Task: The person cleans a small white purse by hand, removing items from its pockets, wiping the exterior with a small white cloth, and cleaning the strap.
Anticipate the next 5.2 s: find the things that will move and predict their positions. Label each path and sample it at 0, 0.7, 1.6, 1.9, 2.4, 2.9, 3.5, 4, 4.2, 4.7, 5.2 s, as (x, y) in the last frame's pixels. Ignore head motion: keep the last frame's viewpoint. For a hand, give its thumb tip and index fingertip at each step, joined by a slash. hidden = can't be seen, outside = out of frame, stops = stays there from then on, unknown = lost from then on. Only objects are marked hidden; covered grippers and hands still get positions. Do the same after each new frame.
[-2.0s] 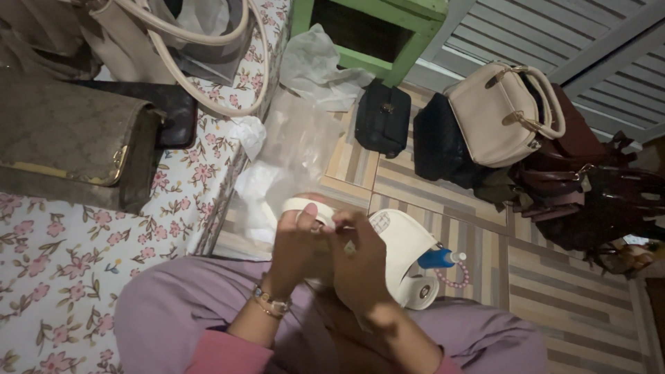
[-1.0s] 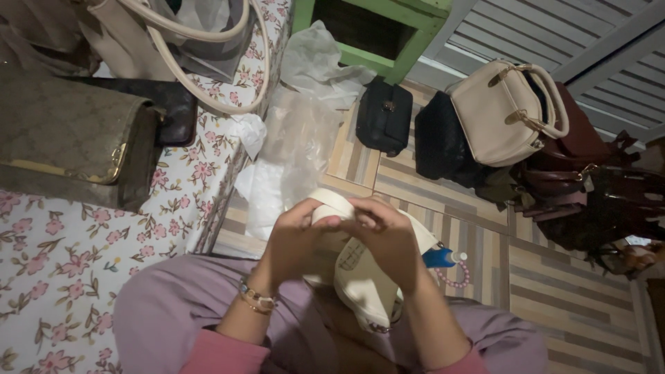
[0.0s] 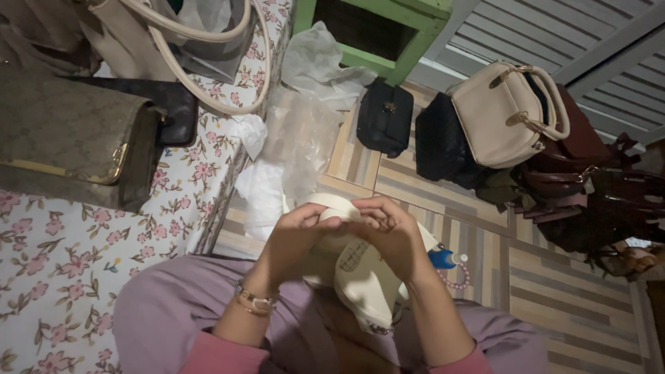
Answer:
cream purse strap: (332, 208) (323, 210) (313, 205) (309, 205) (315, 211) (309, 214) (314, 211) (310, 210) (312, 213) (315, 217) (321, 217)
left hand: (347, 223)/(342, 212) (321, 220)/(319, 201) (306, 198)/(314, 193) (317, 201)/(324, 196) (313, 203)/(321, 201) (302, 206)/(314, 206) (310, 200)/(309, 187) (314, 212)/(321, 204) (302, 195)/(315, 202) (326, 220)/(319, 203) (314, 209)/(326, 207)
right hand: (348, 229)/(353, 202) (331, 224)/(338, 209) (314, 225)/(332, 211) (317, 228)/(328, 209) (317, 235)/(328, 213) (321, 234)/(326, 221) (315, 226)/(326, 214) (313, 227)/(323, 215) (313, 229)/(324, 212) (316, 233)/(326, 219) (329, 231)/(336, 220)

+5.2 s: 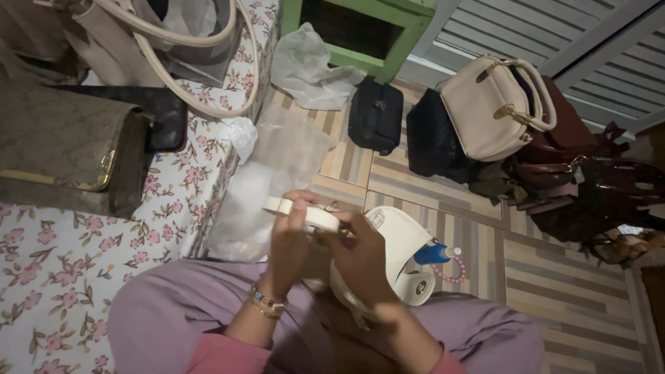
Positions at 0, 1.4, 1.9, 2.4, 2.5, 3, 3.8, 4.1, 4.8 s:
left hand: (304, 208)/(317, 206) (313, 207)/(324, 203) (310, 208)/(322, 204) (301, 209)/(313, 216) (313, 210)/(316, 213) (326, 211)/(322, 207) (324, 220)/(326, 214) (319, 214)/(323, 213) (302, 209)/(313, 204)
right hand: (320, 230)/(326, 218) (323, 234)/(332, 217) (315, 238)/(323, 215) (313, 243)/(322, 217) (321, 236)/(330, 213) (322, 230)/(331, 211) (319, 227)/(324, 209) (315, 231)/(321, 212) (310, 232)/(321, 218)

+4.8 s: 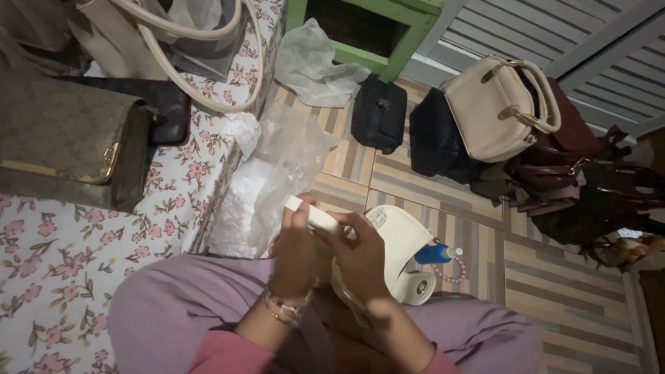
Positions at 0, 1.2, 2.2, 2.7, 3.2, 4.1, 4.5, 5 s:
cream purse strap: (315, 215) (335, 227) (408, 266) (412, 269) hidden hidden hidden hidden
small white purse: (394, 251) (394, 251) (394, 251) (397, 247) (376, 245) (363, 243) stops
pink beaded loop charm: (450, 268) (450, 268) (450, 268) (450, 268) (450, 268) (461, 255) (467, 248) (475, 264)
left hand: (309, 206)/(320, 201) (344, 244)/(320, 202) (403, 266)/(395, 250) (405, 274)/(381, 241) (378, 265)/(363, 244) (364, 251)/(350, 238) stops
right hand: (317, 229)/(328, 215) (335, 257)/(349, 224) (433, 252)/(424, 256) (428, 255)/(421, 258) (384, 268)/(392, 240) (434, 276)/(450, 249) (456, 261)/(466, 252) (479, 265)/(475, 247)

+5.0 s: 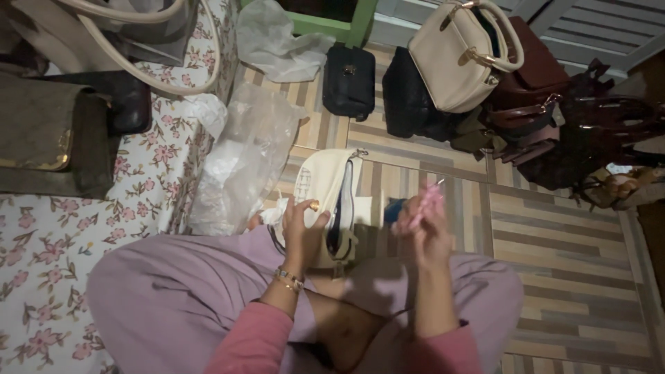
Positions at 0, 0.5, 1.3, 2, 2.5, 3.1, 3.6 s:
small white purse: (328, 208) (311, 197) (305, 196) (303, 197) (303, 196) (316, 190) (299, 193)
pink beaded loop charm: (424, 206) (358, 221) (349, 221) (347, 216) (347, 216) hidden hidden
left hand: (330, 213)/(315, 203) (300, 201)/(289, 199) (305, 201)/(289, 199) (311, 205)/(288, 197) (307, 216)/(311, 205) (326, 224)/(317, 219) (291, 239)/(306, 233)
right hand: (425, 205)/(422, 189) (345, 231)/(346, 218) (338, 223)/(341, 209) (315, 255)/(320, 247) (320, 234)/(326, 232) (312, 245)/(310, 242) (296, 215)/(296, 212)

